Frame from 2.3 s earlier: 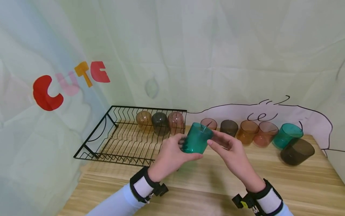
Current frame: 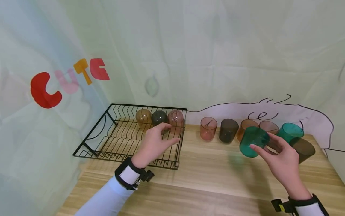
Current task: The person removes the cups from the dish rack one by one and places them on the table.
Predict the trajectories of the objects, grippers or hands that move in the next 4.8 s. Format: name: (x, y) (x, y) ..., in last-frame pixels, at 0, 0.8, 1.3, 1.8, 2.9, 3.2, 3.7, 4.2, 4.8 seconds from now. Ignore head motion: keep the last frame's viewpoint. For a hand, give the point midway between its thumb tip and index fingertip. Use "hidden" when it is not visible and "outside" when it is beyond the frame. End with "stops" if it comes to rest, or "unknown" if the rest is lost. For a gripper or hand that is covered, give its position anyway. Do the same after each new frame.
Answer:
teal translucent cup: (254, 142) (272, 148) stops
amber translucent cup: (144, 119) (144, 119) (144, 119) (144, 119) (144, 119) (144, 119) (143, 125) (140, 130) (158, 122)
left hand: (170, 132) (168, 133) (167, 134) (158, 127) (145, 117) (145, 119) (136, 121) (135, 123) (154, 120)
right hand: (253, 138) (269, 144) (271, 145) (272, 143) (211, 150) (207, 152) (206, 152) (208, 151) (212, 146)

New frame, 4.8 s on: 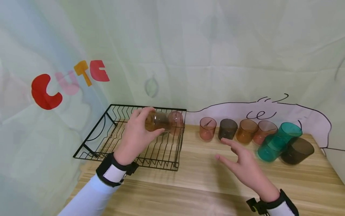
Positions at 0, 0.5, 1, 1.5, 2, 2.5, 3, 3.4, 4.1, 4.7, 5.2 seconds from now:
amber translucent cup: (157, 122) (178, 124) (191, 126) (197, 132) (199, 132) (202, 134) (201, 136) (201, 138) (203, 140) (216, 138) (231, 137)
left hand: (154, 121) (168, 125) (183, 128) (188, 133) (190, 137) (193, 141) (193, 143) (193, 145) (195, 146) (190, 141) (178, 136)
right hand: (211, 146) (208, 146) (202, 143) (201, 141) (206, 136) (207, 134) (206, 133) (204, 133) (204, 135) (215, 135) (228, 133)

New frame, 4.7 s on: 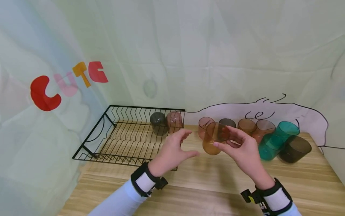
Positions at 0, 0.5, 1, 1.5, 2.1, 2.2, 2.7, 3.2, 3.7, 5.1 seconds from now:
amber translucent cup: (215, 139) (229, 137) (244, 143) (247, 145) (248, 144) (248, 145) stops
left hand: (189, 141) (177, 137) (173, 136) (172, 136) (171, 137) (171, 137) (168, 135) (155, 121) (149, 116) (152, 124)
right hand: (214, 135) (227, 133) (240, 139) (241, 141) (242, 140) (243, 140) (245, 140) (245, 133) (212, 138) (194, 154)

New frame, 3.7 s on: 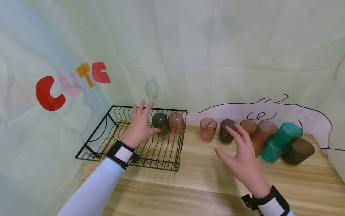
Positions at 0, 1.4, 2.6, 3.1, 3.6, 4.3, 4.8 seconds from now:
dark gray translucent cup: (161, 124) (159, 129) (159, 116) (175, 122) (189, 126) (197, 131) (196, 132)
left hand: (151, 116) (154, 124) (151, 116) (165, 124) (180, 127) (187, 134) (187, 136)
right hand: (214, 139) (196, 155) (200, 149) (200, 147) (199, 142) (201, 139) (203, 136)

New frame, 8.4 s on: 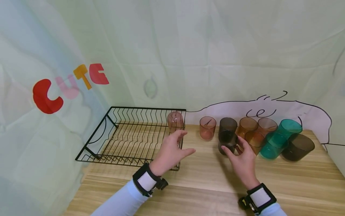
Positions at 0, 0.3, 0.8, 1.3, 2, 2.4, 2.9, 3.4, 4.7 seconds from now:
left hand: (185, 140) (184, 141) (180, 139) (172, 130) (166, 120) (171, 122) (176, 123) (171, 122) (164, 117)
right hand: (222, 141) (224, 141) (226, 141) (227, 139) (207, 139) (195, 148) (195, 150) (195, 150) (207, 145)

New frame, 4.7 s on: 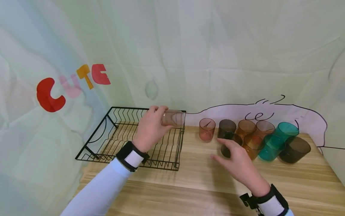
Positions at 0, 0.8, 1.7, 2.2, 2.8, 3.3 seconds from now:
pink translucent cup: (173, 118) (186, 127) (193, 133) (195, 135) (197, 137) (200, 140)
left hand: (165, 118) (179, 128) (187, 133) (188, 136) (191, 142) (193, 145)
right hand: (207, 146) (208, 141) (201, 141) (202, 141) (202, 139) (203, 137)

